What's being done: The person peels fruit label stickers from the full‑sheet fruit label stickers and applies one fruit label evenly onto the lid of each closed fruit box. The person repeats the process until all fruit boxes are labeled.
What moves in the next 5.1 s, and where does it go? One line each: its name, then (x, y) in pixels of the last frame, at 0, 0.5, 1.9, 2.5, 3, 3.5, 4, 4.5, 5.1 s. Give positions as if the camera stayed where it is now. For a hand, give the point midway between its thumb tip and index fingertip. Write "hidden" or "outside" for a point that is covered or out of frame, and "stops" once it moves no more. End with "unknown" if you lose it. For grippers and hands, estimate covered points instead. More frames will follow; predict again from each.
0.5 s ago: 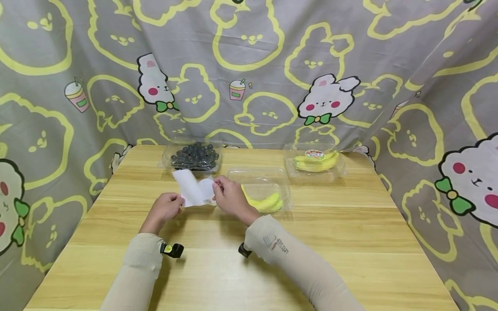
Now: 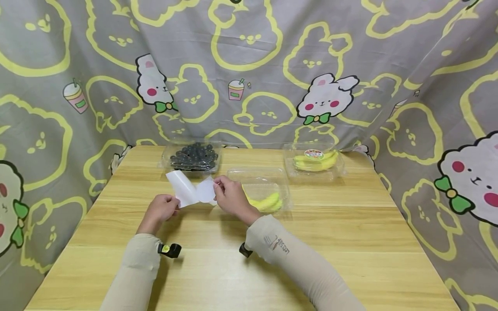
round fruit label sticker: (206, 190) (208, 190) (218, 186) stops
left hand: (177, 207) (168, 215) (153, 216) (172, 212) (179, 208) (184, 201) (188, 199) (191, 199) (201, 189)
right hand: (212, 185) (214, 185) (225, 182) stops

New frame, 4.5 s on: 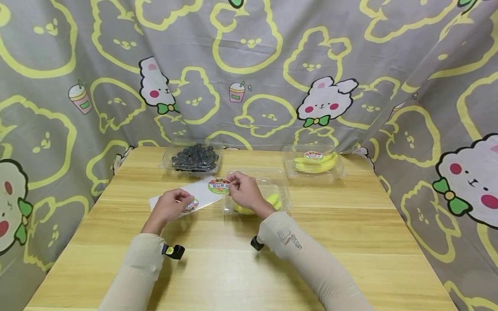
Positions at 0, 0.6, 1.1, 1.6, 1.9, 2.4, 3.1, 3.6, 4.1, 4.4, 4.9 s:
round fruit label sticker: (219, 186) (220, 186) (224, 186) (231, 185) (236, 184) (244, 182) (254, 182) stops
left hand: (191, 199) (202, 189) (213, 189) (222, 187) (227, 186) (235, 185) (244, 185) stops
right hand: (227, 183) (227, 183) (231, 183) (238, 181) (243, 181) (251, 181) (262, 178) stops

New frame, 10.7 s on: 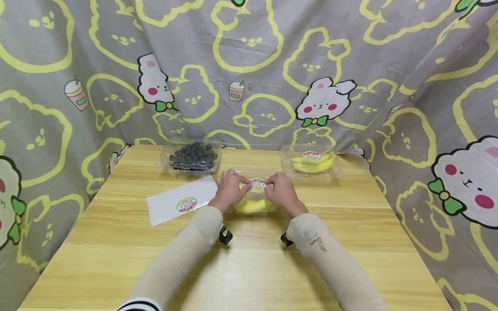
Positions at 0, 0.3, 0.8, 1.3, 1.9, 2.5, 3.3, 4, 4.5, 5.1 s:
round fruit label sticker: (257, 185) (256, 185) (256, 184) (257, 183) (258, 183) (258, 183) (258, 183) (257, 180) (257, 177) (257, 172)
clear plastic box of bananas: (256, 193) (256, 193) (256, 193) (256, 193) (256, 193) (257, 193) (257, 192) (257, 189) (256, 186) (256, 181)
left hand: (251, 185) (247, 183) (245, 183) (243, 183) (234, 180) (210, 189) (205, 195) unknown
right hand: (267, 185) (265, 184) (261, 187) (270, 182) (269, 194) (268, 198) (268, 198) (267, 195) (267, 191) (265, 186)

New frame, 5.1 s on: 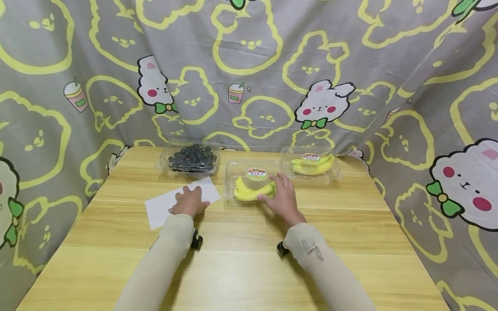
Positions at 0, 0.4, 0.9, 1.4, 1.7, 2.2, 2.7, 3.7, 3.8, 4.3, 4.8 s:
round fruit label sticker: (256, 174) (255, 172) (255, 169) (255, 168) (256, 167) (256, 165) (256, 164) (255, 162) stops
clear plastic box of bananas: (255, 183) (255, 181) (254, 178) (255, 177) (255, 176) (255, 174) (255, 173) (255, 170) stops

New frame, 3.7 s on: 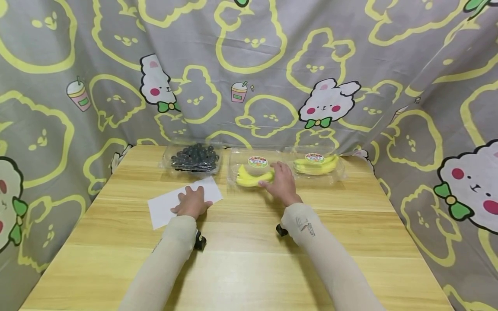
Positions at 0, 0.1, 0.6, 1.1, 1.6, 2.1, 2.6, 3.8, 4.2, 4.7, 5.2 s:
right hand: (265, 174) (265, 173) (265, 173) (265, 171) (265, 170) (265, 169) (266, 169) (260, 178) (259, 180) (247, 185) (235, 184)

